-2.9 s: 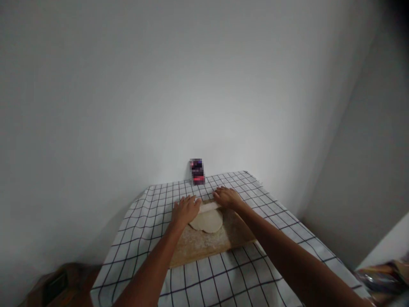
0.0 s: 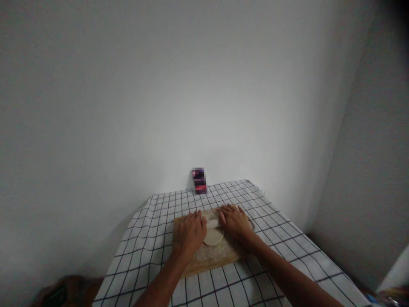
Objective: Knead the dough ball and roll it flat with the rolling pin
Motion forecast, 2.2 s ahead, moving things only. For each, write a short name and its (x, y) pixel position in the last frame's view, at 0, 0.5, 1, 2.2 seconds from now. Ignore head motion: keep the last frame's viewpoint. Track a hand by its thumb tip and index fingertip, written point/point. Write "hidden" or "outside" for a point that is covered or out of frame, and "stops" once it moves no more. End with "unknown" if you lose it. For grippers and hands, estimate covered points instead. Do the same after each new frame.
wooden rolling pin: (212, 223) (210, 216) (216, 237) (212, 220)
left hand: (203, 218)/(202, 213) (199, 212)/(200, 213) (207, 227)/(207, 219) (207, 203)/(205, 211)
right hand: (221, 213)/(218, 214) (215, 203)/(216, 207) (225, 221)/(224, 224) (221, 207)/(225, 214)

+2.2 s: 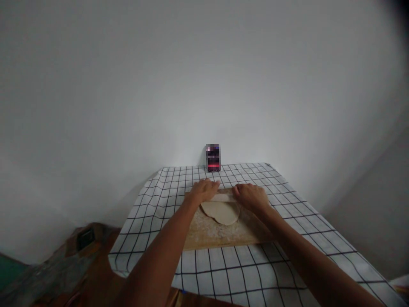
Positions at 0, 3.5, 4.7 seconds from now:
wooden rolling pin: (223, 198) (220, 198) (227, 208)
right hand: (236, 187)/(238, 194) (231, 207)/(242, 209) (242, 233)/(234, 211)

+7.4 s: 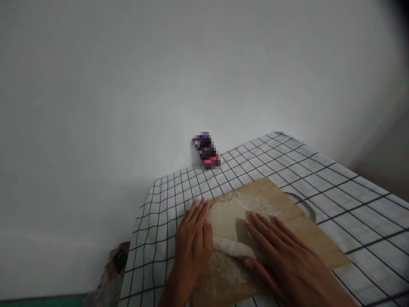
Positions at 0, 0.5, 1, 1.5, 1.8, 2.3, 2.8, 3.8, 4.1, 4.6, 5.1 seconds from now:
wooden rolling pin: (233, 248) (225, 259) (251, 274) (244, 242) (242, 235) (246, 249) (246, 250) (242, 234) (236, 220) (232, 213) (241, 224)
flattened dough: (231, 225) (229, 237) (228, 239) (236, 228) (236, 225) (232, 227) (233, 228) (236, 225) (233, 223) (231, 222) (237, 227)
left hand: (204, 221)/(210, 201) (201, 247)/(203, 225) (217, 271)/(220, 254) (212, 234)/(209, 218) (214, 223)/(215, 212) (222, 237)/(217, 216) (223, 237)/(216, 216) (217, 222)/(216, 210) (212, 213)/(212, 207) (205, 201)/(207, 204) (225, 219)/(221, 214)

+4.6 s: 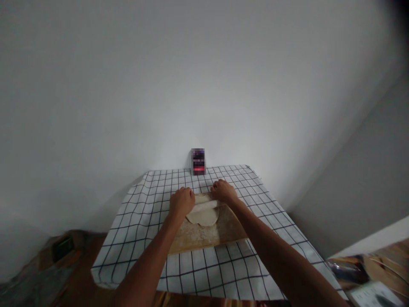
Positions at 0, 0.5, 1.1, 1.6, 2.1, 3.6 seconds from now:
left hand: (190, 191)/(190, 195) (201, 202)/(199, 202) (201, 194)/(201, 196) (202, 188)/(200, 193) (201, 190)/(197, 192) (196, 189)/(193, 194)

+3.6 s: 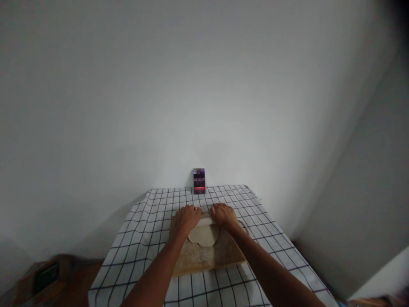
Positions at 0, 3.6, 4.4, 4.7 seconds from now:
left hand: (198, 208)/(195, 212) (209, 216)/(205, 215) (202, 207)/(200, 209) (202, 208)/(200, 209)
right hand: (213, 208)/(213, 212) (222, 218)/(221, 221) (220, 210)/(220, 211) (219, 210)/(219, 210)

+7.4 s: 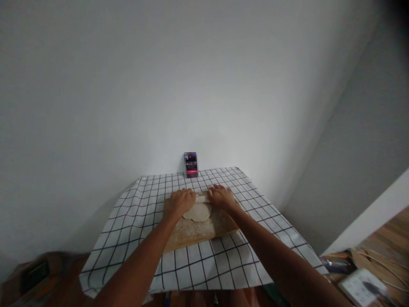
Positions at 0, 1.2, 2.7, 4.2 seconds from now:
wooden rolling pin: (201, 199) (213, 185) (216, 181) (203, 220)
right hand: (210, 191)/(210, 193) (217, 189)/(223, 194) (221, 186)/(223, 197) (216, 210)/(211, 207)

